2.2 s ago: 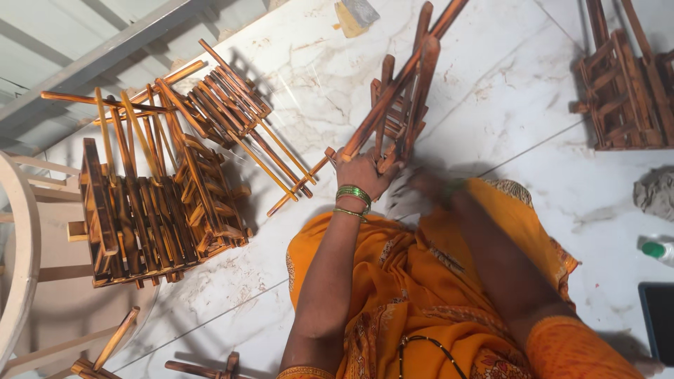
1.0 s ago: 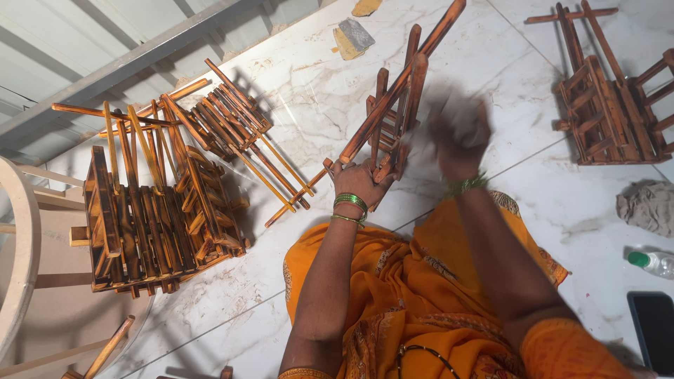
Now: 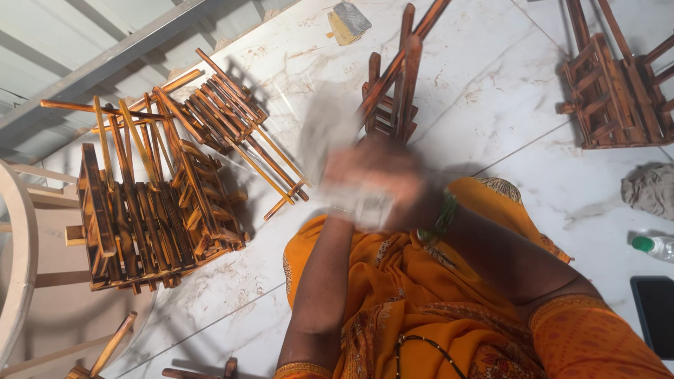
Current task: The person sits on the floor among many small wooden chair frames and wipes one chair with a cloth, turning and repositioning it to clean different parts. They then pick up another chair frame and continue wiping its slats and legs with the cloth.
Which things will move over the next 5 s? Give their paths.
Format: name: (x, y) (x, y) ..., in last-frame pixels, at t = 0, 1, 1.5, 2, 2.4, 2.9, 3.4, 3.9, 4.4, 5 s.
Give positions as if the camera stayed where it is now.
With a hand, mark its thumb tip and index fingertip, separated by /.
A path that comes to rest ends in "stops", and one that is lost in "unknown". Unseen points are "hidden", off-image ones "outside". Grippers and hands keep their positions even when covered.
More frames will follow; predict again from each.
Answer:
dark brown slatted wooden frame with long poles: (392, 100) (388, 109) (387, 113) (393, 112) (388, 116) (385, 119) (383, 122) (384, 118) (381, 119) (375, 128)
light grey wiping cloth: (339, 158) (455, 101) (421, 108) (431, 124) (403, 163) (387, 167) (381, 182) (370, 195) (427, 144) (407, 155)
left hand: (387, 169)/(372, 156) (391, 170)/(373, 160) (391, 173)/(371, 165) (386, 174)/(361, 138) (355, 158)/(358, 157) (349, 156)/(357, 150) (350, 156)/(356, 155) (354, 157)/(358, 157) (352, 160)/(356, 163) (348, 163)/(352, 170)
right hand: (336, 201)/(330, 173) (467, 97)/(466, 95) (401, 112)/(404, 105) (434, 131)/(431, 114) (402, 180)/(403, 168) (386, 182)/(378, 163) (379, 203)/(369, 179) (365, 192)/(371, 184) (427, 139)/(427, 132) (407, 166)/(408, 150)

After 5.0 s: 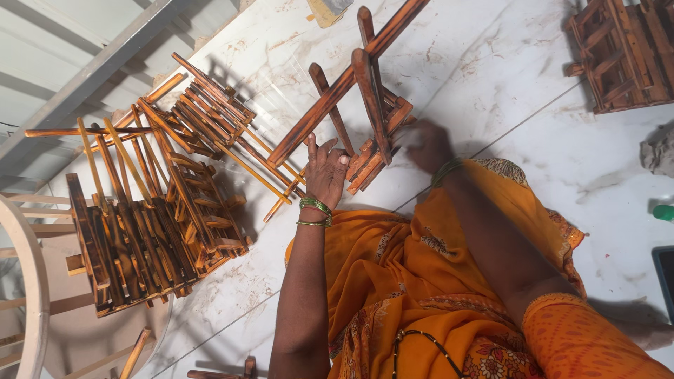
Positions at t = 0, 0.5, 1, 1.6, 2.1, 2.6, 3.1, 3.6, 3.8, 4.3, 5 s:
dark brown slatted wooden frame with long poles: (369, 114) (373, 112) (374, 112) (356, 110) (334, 131) (337, 126) (340, 124) (336, 123) stops
light grey wiping cloth: (406, 137) (426, 126) (397, 173) (416, 129) (403, 135) (401, 133) (433, 131) (396, 129) (407, 153) (406, 156) (404, 159)
left hand: (344, 156)/(350, 160) (347, 154)/(352, 159) (352, 156)/(351, 149) (397, 142)/(317, 121) (352, 133)/(308, 118) (354, 129)/(314, 111) (353, 123)/(319, 110) (350, 124)/(314, 110) (348, 123)/(312, 109) stops
right hand: (408, 148)/(407, 131) (420, 122)/(428, 111) (404, 169)/(399, 162) (411, 143)/(413, 120) (407, 147)/(399, 130) (414, 139)/(403, 123) (429, 125)/(427, 120) (413, 141)/(416, 136) (407, 149)/(415, 133) (410, 145)/(412, 125) (408, 166)/(406, 150)

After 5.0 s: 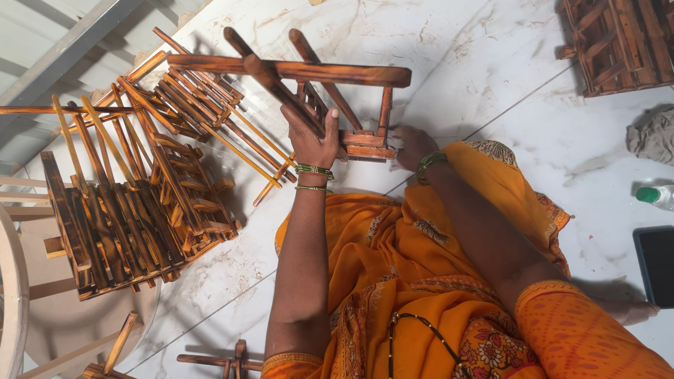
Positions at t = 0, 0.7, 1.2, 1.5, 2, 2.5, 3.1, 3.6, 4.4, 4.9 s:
dark brown slatted wooden frame with long poles: (324, 107) (331, 125) (329, 110) (329, 110) (329, 110) (329, 110) (329, 110) (322, 90) (322, 98) (320, 97)
light grey wiping cloth: (395, 144) (405, 155) (377, 155) (347, 179) (352, 204) (346, 195) (348, 206) (356, 136) (396, 114) (394, 133)
left hand: (338, 108)/(297, 92) (349, 153)/(317, 136) (335, 162)/(325, 160) (331, 182)/(337, 171) (318, 187)/(329, 187) (333, 198)/(337, 187) (326, 191)/(326, 180) (333, 113)/(326, 115) (331, 123)/(320, 114) (363, 135)/(298, 121)
right hand: (399, 152)/(397, 135) (421, 142)/(405, 133) (395, 159)/(384, 148) (373, 186)/(361, 174) (350, 206)/(344, 188) (353, 201)/(355, 194) (357, 216)/(338, 194) (362, 154)/(353, 152) (400, 126)/(389, 104) (395, 140)/(392, 123)

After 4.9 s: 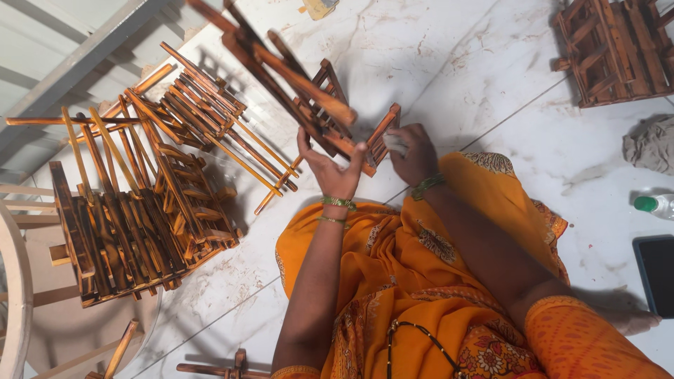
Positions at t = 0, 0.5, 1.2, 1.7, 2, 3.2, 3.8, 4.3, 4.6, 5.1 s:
dark brown slatted wooden frame with long poles: (321, 107) (322, 112) (323, 113) (324, 113) (325, 113) (298, 140) (306, 183) (310, 182) (317, 185) (323, 183)
light grey wiping cloth: (394, 142) (376, 163) (380, 169) (378, 171) (378, 173) (398, 137) (338, 197) (362, 179) (392, 175) (387, 127)
left hand: (363, 145)/(300, 131) (351, 130)/(293, 122) (352, 131)/(295, 120) (352, 131)/(295, 119) (353, 131)/(295, 118) (323, 151)/(277, 144) (309, 197)/(285, 192) (314, 195)/(284, 192) (321, 203)/(290, 195) (330, 206)/(300, 193)
right hand: (395, 149)/(392, 133) (380, 166)/(375, 147) (385, 174)/(378, 160) (378, 171)/(379, 158) (377, 174)/(371, 159) (397, 144)/(398, 130) (355, 203)/(336, 186) (374, 182)/(359, 172) (390, 178)/(384, 170) (396, 128)/(382, 110)

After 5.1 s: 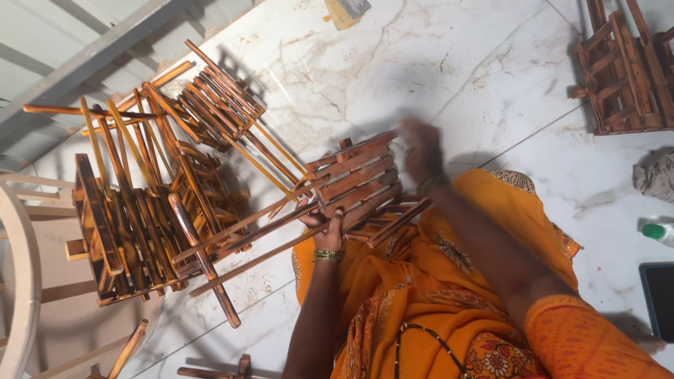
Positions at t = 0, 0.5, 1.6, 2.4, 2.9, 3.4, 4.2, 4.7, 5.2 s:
dark brown slatted wooden frame with long poles: (333, 189) (334, 193) (337, 195) (340, 199) (335, 194) (335, 194) (334, 195) (332, 190) (350, 161)
light grey wiping cloth: (401, 139) (329, 204) (395, 161) (372, 204) (361, 202) (372, 181) (394, 172) (405, 163) (440, 129)
left hand: (338, 213)/(309, 198) (341, 216)/(308, 200) (339, 213)/(310, 201) (335, 218)/(312, 202) (332, 219)/(308, 201) (331, 222)/(308, 202) (330, 223)/(308, 202) (325, 214)/(301, 198) (353, 167)/(336, 162)
right hand: (410, 140)/(398, 121) (343, 212)/(328, 208) (394, 175)/(399, 164) (379, 208)/(369, 195) (371, 209)/(363, 198) (378, 195)/(371, 181) (395, 179)/(389, 171) (406, 168)/(401, 158) (437, 134)/(443, 119)

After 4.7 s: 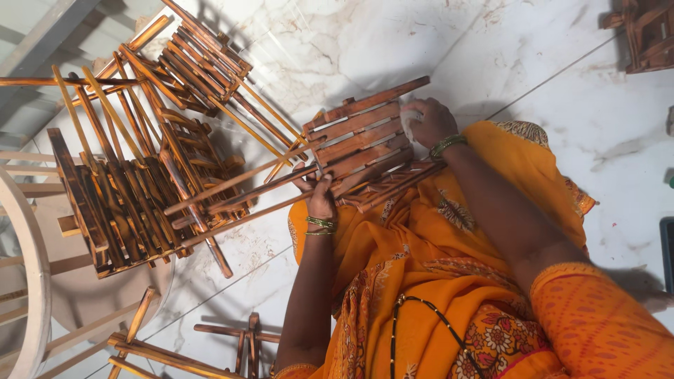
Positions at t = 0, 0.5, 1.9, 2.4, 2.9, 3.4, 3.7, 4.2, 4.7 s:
dark brown slatted wooden frame with long poles: (333, 152) (351, 119) (397, 62) (413, 46) (417, 43) (422, 47) (420, 45) (438, 21) outside
light grey wiping cloth: (410, 118) (446, 78) (434, 71) (416, 97) (395, 121) (387, 130) (398, 153) (394, 139) (441, 100)
left hand: (327, 176)/(301, 161) (353, 126)/(337, 120) (344, 163)/(346, 158) (368, 158)/(367, 154) (366, 154)/(364, 155) (394, 177)/(387, 175) (393, 176)/(389, 175) (382, 162)/(379, 158) (379, 163)/(377, 156)
right hand: (411, 123)/(406, 112) (443, 84)/(450, 65) (431, 76)/(440, 54) (419, 108)/(405, 100) (406, 128)/(394, 120) (391, 132)/(381, 132) (411, 153)/(400, 147) (404, 147)/(398, 132) (448, 114)/(445, 97)

